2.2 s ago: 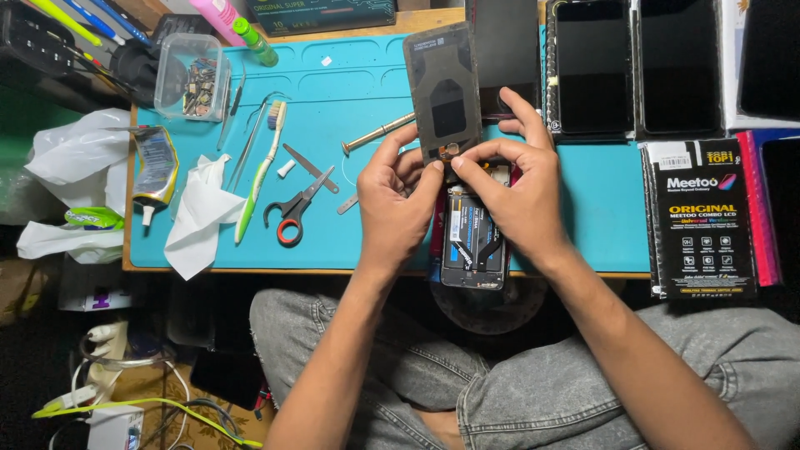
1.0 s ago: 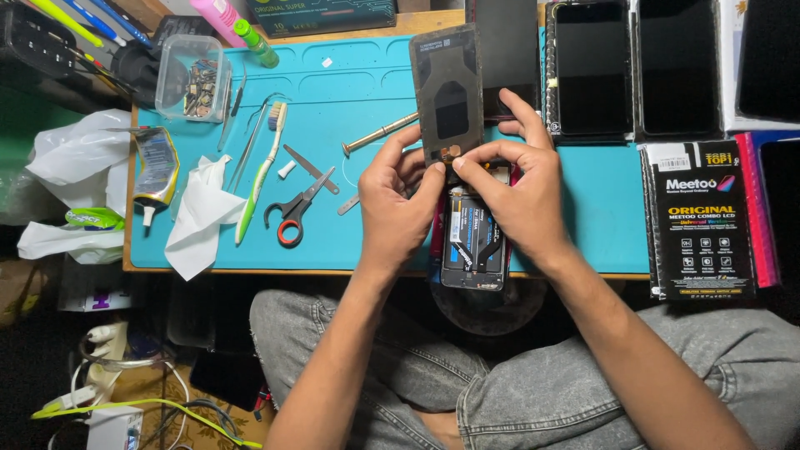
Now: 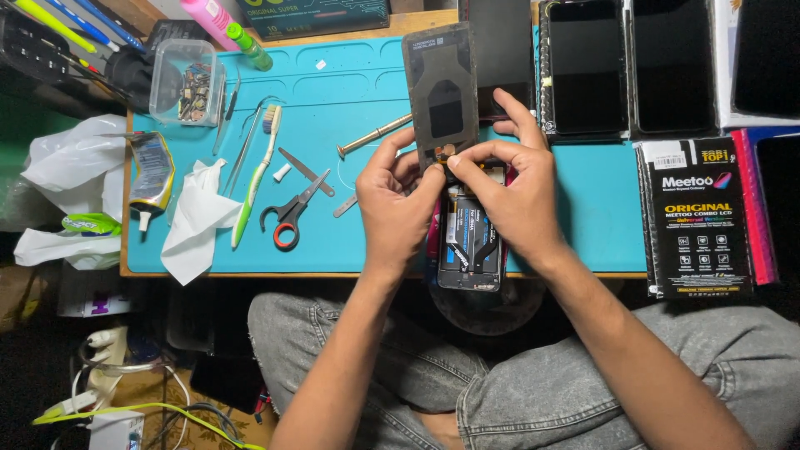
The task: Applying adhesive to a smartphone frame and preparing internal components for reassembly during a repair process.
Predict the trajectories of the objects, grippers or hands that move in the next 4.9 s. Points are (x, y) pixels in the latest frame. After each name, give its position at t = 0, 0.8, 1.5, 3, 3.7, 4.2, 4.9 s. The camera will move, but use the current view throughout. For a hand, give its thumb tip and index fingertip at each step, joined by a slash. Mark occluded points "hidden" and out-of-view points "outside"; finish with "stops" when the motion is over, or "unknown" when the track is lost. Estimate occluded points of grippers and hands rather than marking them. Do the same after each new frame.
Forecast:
left hand: (440, 173)/(430, 131) (443, 166)/(434, 133) (441, 169)/(432, 135) (438, 169)/(433, 146) stops
right hand: (455, 169)/(458, 167) (455, 167)/(457, 165) (455, 168)/(457, 162) (457, 155)/(473, 92) (450, 156)/(471, 96) (450, 155)/(471, 97) (449, 156)/(465, 92)

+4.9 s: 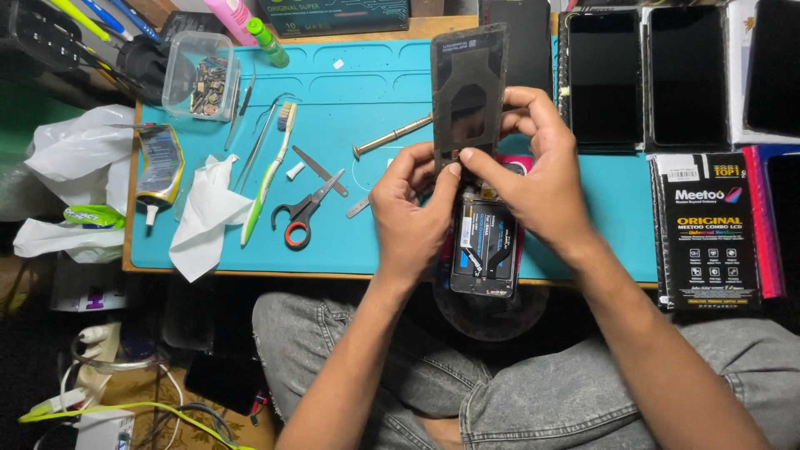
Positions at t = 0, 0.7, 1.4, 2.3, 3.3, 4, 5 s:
black phone display panel: (468, 94) (520, 166) (496, 203) (472, 192) (461, 191) (459, 192) (491, 197)
open smartphone frame with battery: (484, 235) (484, 235) (484, 235) (484, 235) (496, 222) (507, 199) (566, 207)
left hand: (456, 172)/(453, 149) (460, 205)/(474, 185) (457, 208)/(404, 168) (499, 235)/(458, 146) (502, 228)/(445, 156) (478, 208)/(445, 145) (475, 192)/(487, 153)
right hand: (469, 159)/(489, 97) (589, 117)/(521, 128) (526, 219)/(516, 181) (528, 215)/(528, 189) (488, 223)/(516, 177) (513, 192)/(515, 145) (628, 145)/(540, 163)

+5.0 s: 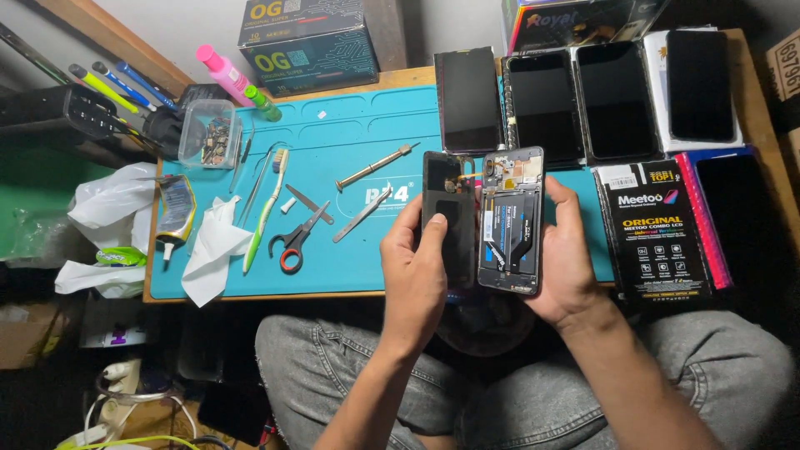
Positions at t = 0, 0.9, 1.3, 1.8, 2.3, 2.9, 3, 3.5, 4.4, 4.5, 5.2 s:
black phone display panel: (450, 219) (446, 222) (447, 221) (449, 218) (430, 204) (323, 207) (313, 208) (389, 168) (415, 168) (418, 156) (394, 138)
open smartphone frame with battery: (510, 221) (505, 228) (504, 227) (501, 225) (452, 221) (274, 238) (255, 241) (367, 214) (439, 200) (441, 190) (411, 164)
yellow glue tube: (176, 209) (176, 209) (176, 209) (176, 209) (176, 209) (200, 196) (192, 197) (338, 219) (427, 250) (434, 247) (438, 239)
white glue tube cap: (168, 251) (168, 251) (168, 251) (168, 251) (168, 251) (198, 237) (185, 240) (313, 251) (409, 259) stops
left hand: (435, 216)/(443, 184) (432, 217)/(436, 188) (433, 212)/(437, 190) (436, 207)/(434, 191) (320, 242)/(315, 226) (209, 237)/(210, 241) (194, 241)/(198, 243) (328, 253)/(324, 249) (420, 257)/(414, 255) stops
right hand: (553, 167)/(489, 188) (546, 155)/(486, 183) (546, 158)/(487, 186) (547, 152)/(486, 182) (525, 160)/(465, 154) (387, 149)/(352, 156) (377, 148)/(337, 153) (488, 124)/(431, 110) (515, 137)/(465, 129) (518, 130)/(469, 121) (488, 110)/(439, 104)

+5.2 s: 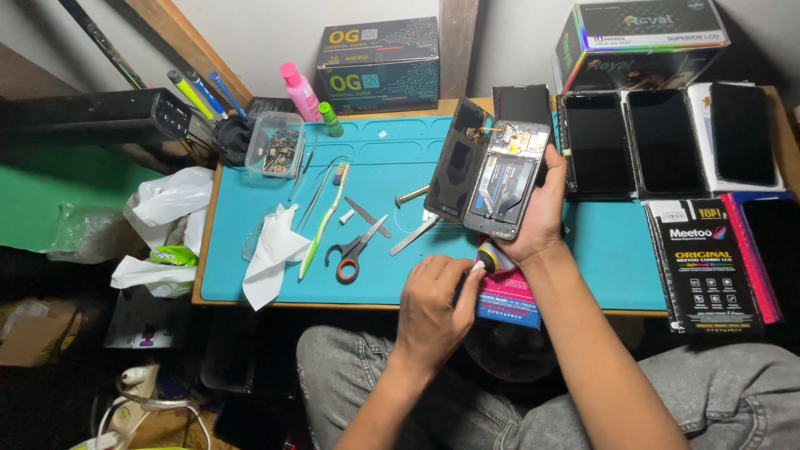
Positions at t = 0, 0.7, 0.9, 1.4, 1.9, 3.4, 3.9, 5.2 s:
black phone display panel: (459, 160) (456, 159) (456, 159) (458, 159) (450, 154) (590, 175) (587, 175) (551, 215)
open smartphone frame with battery: (506, 179) (504, 179) (505, 179) (505, 179) (499, 175) (652, 206) (651, 207) (603, 234)
yellow glue tube: (498, 255) (496, 253) (497, 254) (496, 255) (494, 254) (498, 231) (484, 220) (544, 208)
white glue tube cap: (478, 266) (475, 267) (474, 268) (474, 270) (419, 260) hidden hidden hidden
left hand: (483, 268)/(475, 267) (493, 272)/(469, 270) (479, 266)/(467, 276) (489, 281)/(471, 261) (430, 262)/(415, 248) (522, 266)/(460, 198) (509, 254)/(498, 237) (563, 224)/(555, 203)
right hand: (555, 142)/(503, 134) (553, 141)/(499, 134) (552, 142)/(501, 135) (555, 144)/(501, 134) (551, 133)/(496, 126) (721, 176)/(661, 141) (719, 178)/(658, 141) (656, 178)/(584, 180)

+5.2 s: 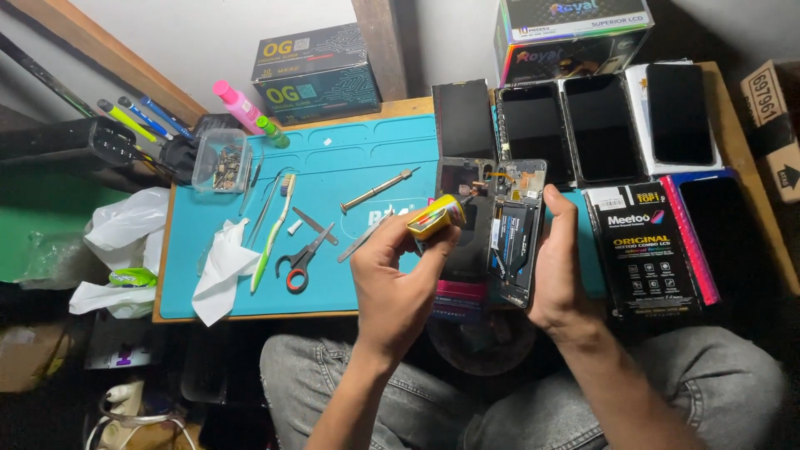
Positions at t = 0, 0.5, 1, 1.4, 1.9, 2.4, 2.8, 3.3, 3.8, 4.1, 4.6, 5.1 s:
black phone display panel: (464, 219) (462, 210) (458, 203) (459, 201) (456, 201) (456, 202) stops
yellow glue tube: (438, 217) (456, 225) (480, 206) (484, 200) (483, 197) (483, 196) (482, 199) (482, 206) (482, 216) (481, 220) (481, 214) (481, 220)
left hand: (458, 232)/(450, 210) (476, 234)/(465, 213) (490, 218)/(474, 196) (496, 208)/(474, 188) (492, 205)/(474, 186) (493, 202)/(476, 186) (492, 206)/(475, 190) (491, 214)/(476, 199) (491, 224)/(477, 209) (491, 229)/(477, 214) (489, 220)/(474, 205) (489, 227)/(476, 211)
right hand: (554, 175)/(497, 179) (556, 173)/(494, 186) (577, 182)/(538, 185) (564, 185)/(519, 186) (563, 190)/(520, 187) (558, 191)/(517, 185) (564, 186)/(517, 184) (576, 191)/(536, 189) (572, 181)/(526, 183) (560, 177)/(505, 184) (551, 204)/(538, 185) (558, 200)/(531, 178)

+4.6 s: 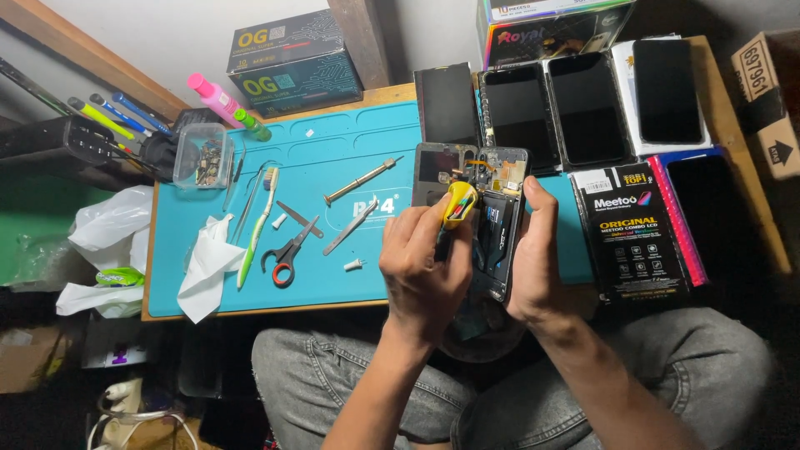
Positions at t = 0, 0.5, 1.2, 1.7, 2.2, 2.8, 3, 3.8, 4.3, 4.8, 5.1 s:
black phone display panel: (438, 196) (441, 195) (449, 193) (449, 190) (450, 194) (447, 194) (448, 194) (451, 189) (457, 183) (462, 175) (466, 170)
open smartphone frame with battery: (496, 222) (502, 220) (508, 217) (508, 214) (507, 217) (506, 216) (508, 216) (510, 210) (518, 203) (522, 195) (526, 189)
yellow glue tube: (460, 202) (461, 209) (463, 221) (460, 228) (461, 227) (460, 229) (459, 232) (461, 241) stops
left hand: (469, 209)/(453, 194) (469, 216)/(456, 200) (473, 229)/(458, 214) (469, 236)/(459, 222) (472, 233)/(461, 221) (468, 235)/(457, 224) (470, 239)/(459, 227) (467, 250)/(461, 237) stops
right hand: (532, 190)/(521, 170) (539, 186)/(513, 164) (545, 183)/(523, 161) (545, 181)/(542, 162) (557, 150)/(506, 164) (541, 184)/(538, 167) (559, 153)/(520, 154) (557, 149)/(507, 153) (570, 145)/(524, 144) (572, 137)/(528, 133) (576, 129)/(534, 122)

